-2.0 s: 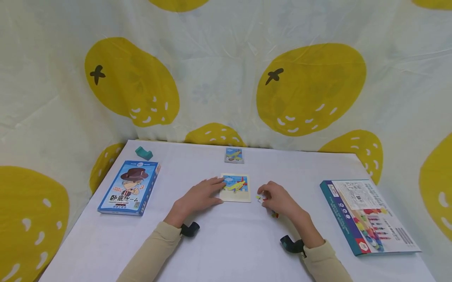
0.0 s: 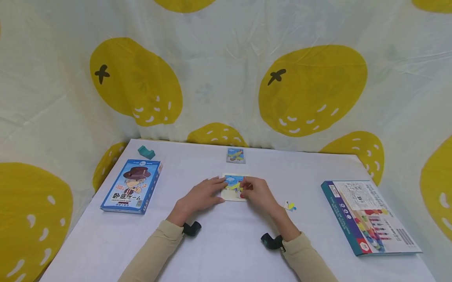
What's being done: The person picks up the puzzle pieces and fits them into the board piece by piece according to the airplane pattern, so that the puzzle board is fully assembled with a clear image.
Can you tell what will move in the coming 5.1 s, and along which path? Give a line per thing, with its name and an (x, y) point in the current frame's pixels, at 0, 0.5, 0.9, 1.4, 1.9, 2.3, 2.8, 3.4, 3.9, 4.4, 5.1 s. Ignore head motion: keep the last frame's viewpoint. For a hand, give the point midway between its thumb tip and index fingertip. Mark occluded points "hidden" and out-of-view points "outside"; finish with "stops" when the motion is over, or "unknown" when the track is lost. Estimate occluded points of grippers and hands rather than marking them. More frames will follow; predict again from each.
white and yellow puzzle piece: (240, 190) (230, 190) (227, 190) (229, 192) stops
red, yellow and blue puzzle piece: (278, 212) (278, 212) (278, 212) (278, 212) (278, 212) (278, 212) (278, 212) (278, 211) (273, 208) (256, 202) (240, 193)
right hand: (245, 191) (236, 190) (233, 190) (235, 193) (239, 194) (258, 193) (279, 194) (281, 212) (279, 209) (264, 203) (247, 192)

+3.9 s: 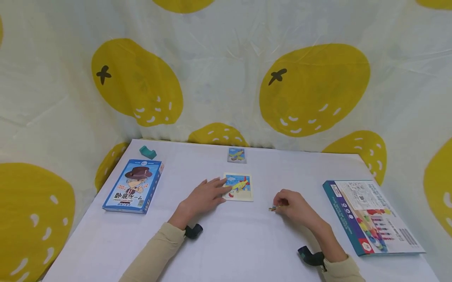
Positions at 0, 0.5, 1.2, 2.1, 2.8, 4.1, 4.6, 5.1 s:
red, yellow and blue puzzle piece: (274, 208) (257, 202) (241, 193) stops
right hand: (280, 209) (265, 203) (248, 192) (244, 195) (261, 193) (293, 206) stops

